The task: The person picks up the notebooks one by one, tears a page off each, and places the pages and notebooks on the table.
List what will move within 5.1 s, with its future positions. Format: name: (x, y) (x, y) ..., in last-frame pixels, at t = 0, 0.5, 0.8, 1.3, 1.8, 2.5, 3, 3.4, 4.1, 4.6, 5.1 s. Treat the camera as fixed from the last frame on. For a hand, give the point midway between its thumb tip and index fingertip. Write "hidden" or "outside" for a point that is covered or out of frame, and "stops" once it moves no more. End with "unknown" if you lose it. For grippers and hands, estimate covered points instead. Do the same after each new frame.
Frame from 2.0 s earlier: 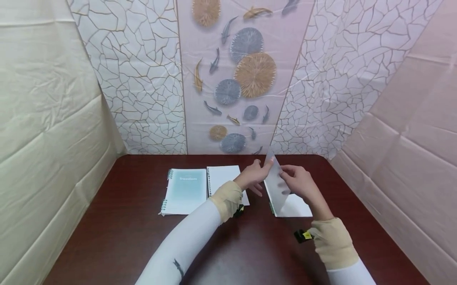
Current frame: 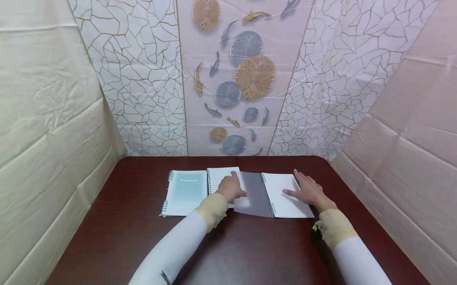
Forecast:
left hand: (244, 183) (245, 190) (244, 190) (245, 191) (268, 184) (279, 192) stops

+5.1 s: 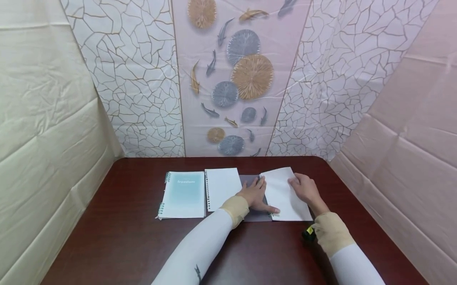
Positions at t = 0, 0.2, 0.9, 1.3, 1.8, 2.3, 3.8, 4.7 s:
white notebook page: (285, 196) (286, 196) (288, 195) (287, 193) (288, 194) (291, 196) (320, 192) (324, 199)
right hand: (296, 175) (296, 176) (297, 180) (304, 175) (301, 181) (305, 182) (331, 182) (337, 187)

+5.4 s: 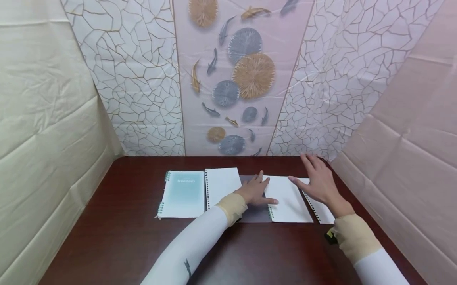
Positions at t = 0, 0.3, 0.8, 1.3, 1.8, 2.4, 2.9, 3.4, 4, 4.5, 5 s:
spiral notebook with translucent cover: (278, 199) (275, 199) (275, 199) (274, 198) (273, 199) (273, 198) (276, 200) (285, 201) (290, 199) stops
left hand: (277, 188) (263, 181) (254, 183) (254, 182) (253, 182) (248, 175) (252, 161) (268, 158) (282, 169) (284, 195) (284, 200)
right hand: (300, 165) (288, 175) (283, 187) (282, 197) (284, 200) (288, 202) (290, 191) (303, 180) (301, 177) (304, 177) (307, 179)

